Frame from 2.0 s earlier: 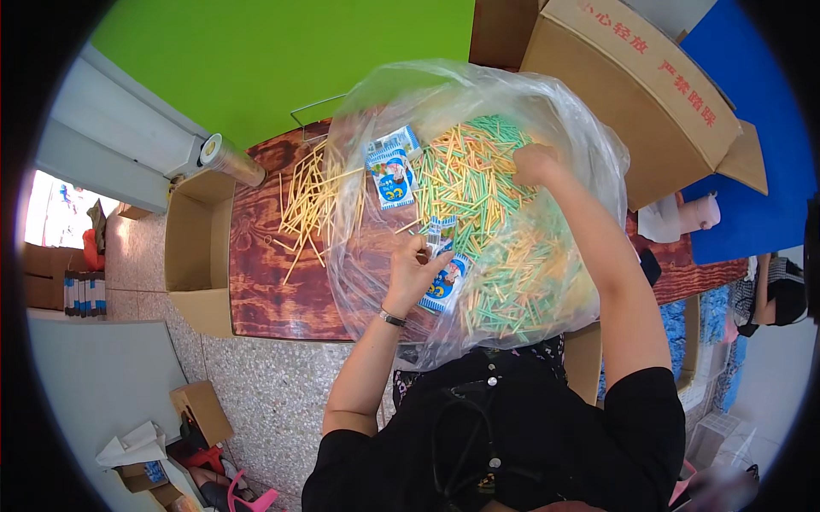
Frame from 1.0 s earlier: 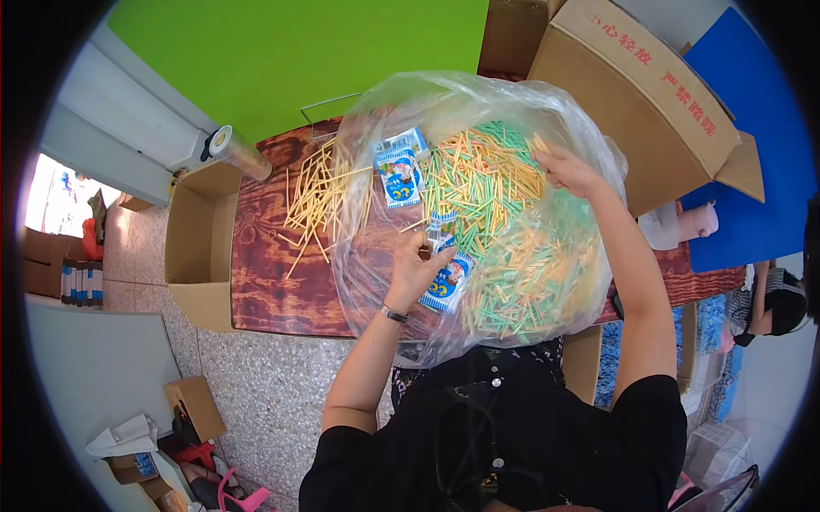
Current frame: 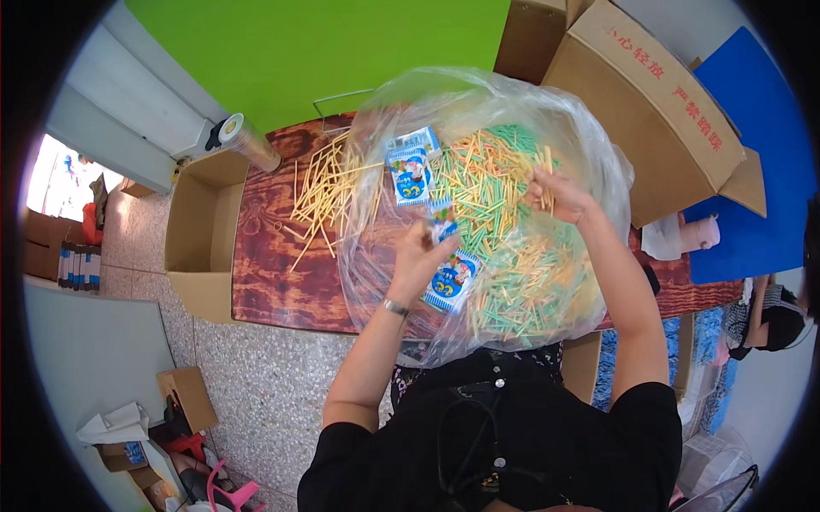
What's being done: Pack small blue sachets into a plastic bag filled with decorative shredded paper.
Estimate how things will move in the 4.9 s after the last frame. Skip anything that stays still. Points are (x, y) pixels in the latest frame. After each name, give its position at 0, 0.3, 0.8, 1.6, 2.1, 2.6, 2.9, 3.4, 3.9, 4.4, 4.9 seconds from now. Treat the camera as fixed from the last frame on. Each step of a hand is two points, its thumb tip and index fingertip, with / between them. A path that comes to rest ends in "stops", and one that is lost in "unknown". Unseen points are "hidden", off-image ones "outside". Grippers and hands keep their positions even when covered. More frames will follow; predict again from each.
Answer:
blue and white sachet: (442, 221) (466, 191) (355, 208) (392, 222) (405, 222) (422, 223) (420, 217) (418, 196) (413, 177) stops
blue and white sachet: (451, 280) (451, 280) (451, 280) (451, 280) (451, 280) (451, 280) (451, 280) (451, 280) (451, 280) (450, 275) (471, 248)
bunch of yellow and orange straws: (545, 177) (497, 224) (470, 211) (425, 191) (422, 202) (429, 214) (425, 207) (419, 197) hidden hidden hidden
left hand: (455, 238)/(450, 219) (474, 212)/(471, 196) (375, 219)/(366, 207) (400, 235)/(388, 228) (418, 238)/(397, 219) (422, 234)/(410, 214) (437, 226)/(418, 202) (428, 216)/(425, 194) (405, 185)/(405, 180) (417, 193)/(406, 182) (463, 249)/(463, 257)
right hand: (535, 164)/(532, 177) (486, 210)/(483, 226) (422, 226)/(427, 223) (432, 205)/(434, 196) (432, 212)/(436, 195) (449, 217)/(456, 200) (450, 205)/(426, 181) (430, 185)/(429, 177) (429, 163)/(439, 167) (465, 253)/(465, 243) (470, 240)/(478, 236)

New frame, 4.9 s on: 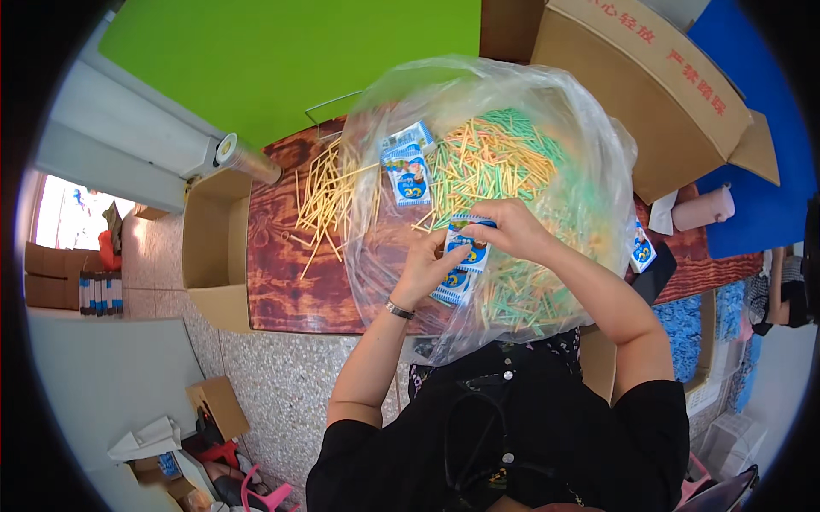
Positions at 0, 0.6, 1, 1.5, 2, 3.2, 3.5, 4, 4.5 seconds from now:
blue and white sachet: (468, 242) (478, 223) (463, 226) (434, 203) (423, 212) (388, 238) (384, 239) (374, 233) (395, 255)
bunch of yellow and orange straws: hidden hidden hidden (513, 176) (458, 219) (411, 210) (394, 231) (401, 239) (409, 248)
left hand: (464, 243)/(465, 250) (480, 239)/(459, 241) (464, 240)/(447, 245) (451, 219)/(448, 198) (438, 219)/(435, 204) (412, 236)/(394, 231) (419, 238)/(400, 227) (403, 238)/(384, 224) (410, 252)/(398, 236)
right hand: (468, 233)/(477, 228) (534, 151)/(528, 143) (533, 146)/(531, 142) (508, 176)/(513, 186) (455, 235)/(450, 239) (432, 214)/(435, 195) (404, 210)/(389, 187) (430, 223)/(430, 210) (426, 217)/(413, 196)

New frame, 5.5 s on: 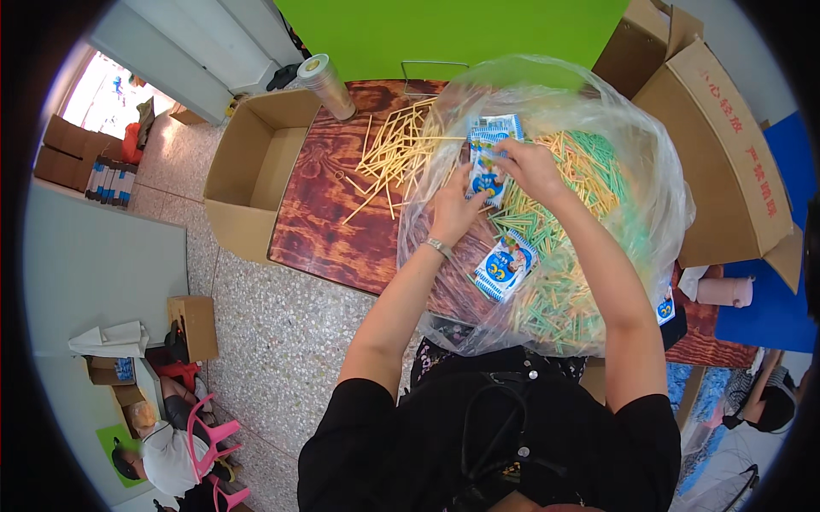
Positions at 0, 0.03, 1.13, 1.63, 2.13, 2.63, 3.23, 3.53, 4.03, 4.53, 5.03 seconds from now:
blue and white sachet: hidden hidden (526, 247) (526, 230) (500, 232) (524, 233) (516, 250) (515, 249) (516, 247) stops
blue and white sachet: hidden hidden hidden (547, 237) (517, 257) stops
bunch of green straws: hidden hidden hidden hidden hidden hidden hidden hidden (626, 176) (625, 191) (605, 186)
left hand: (484, 196)/(473, 167) (484, 193)/(476, 165) (524, 248)/(521, 247) (524, 231)/(515, 240) (497, 229)/(502, 232) (524, 242)/(509, 238) (515, 256)/(515, 250) (515, 257)/(516, 250) (518, 256)/(521, 249) stops
right hand: (498, 164)/(495, 149) (498, 160)/(496, 147) (535, 235)/(536, 228) (556, 222)/(543, 197) (532, 233)/(531, 218) (533, 229)/(534, 220) (628, 191)/(633, 191) (616, 203)/(623, 194) (624, 183)/(627, 175) (622, 182)/(609, 176) (612, 160)/(592, 167)

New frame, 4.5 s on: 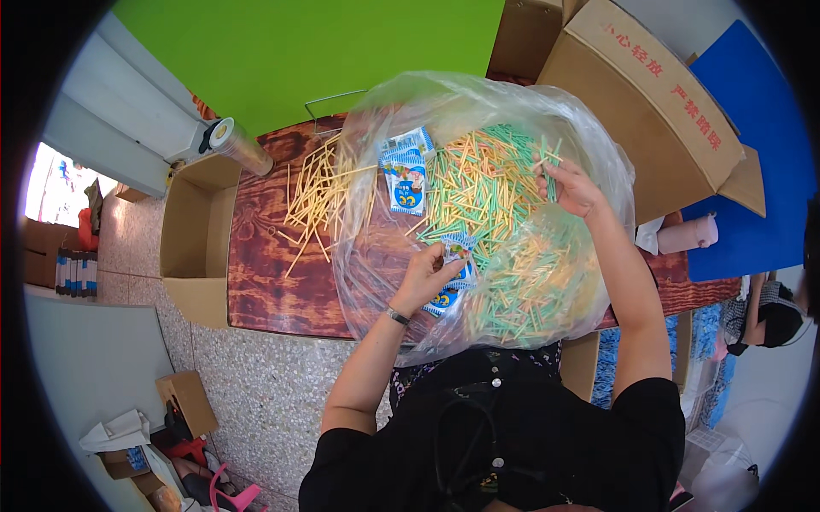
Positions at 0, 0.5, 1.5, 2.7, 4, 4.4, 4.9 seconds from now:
blue and white sachet: (457, 257) (460, 257) (462, 267) (462, 254) (453, 240) (434, 222) (432, 228)
bunch of green straws: (551, 173) (526, 175) hidden hidden (445, 205) (459, 204) (455, 211)
left hand: (458, 265)/(458, 257) (461, 263)/(461, 255) (476, 269)/(474, 252) (461, 263)/(452, 252) (454, 245)/(450, 236) (443, 234)/(430, 230) (441, 235)/(425, 220)
right hand: (546, 164)/(531, 162) (528, 147)/(509, 159) (425, 232)/(431, 229) (442, 214)/(443, 210) (449, 223)/(452, 207) (465, 222)/(469, 205) (477, 216)/(479, 201)

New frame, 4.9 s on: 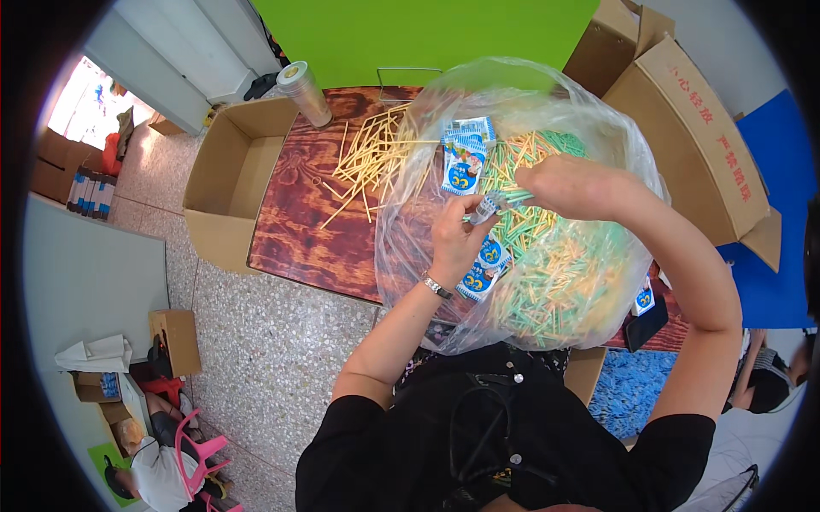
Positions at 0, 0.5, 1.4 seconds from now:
bunch of green straws: (515, 196) (517, 198) (497, 211)
right hand: (534, 205)/(539, 192) (538, 199)/(546, 192) (540, 165)/(524, 153)

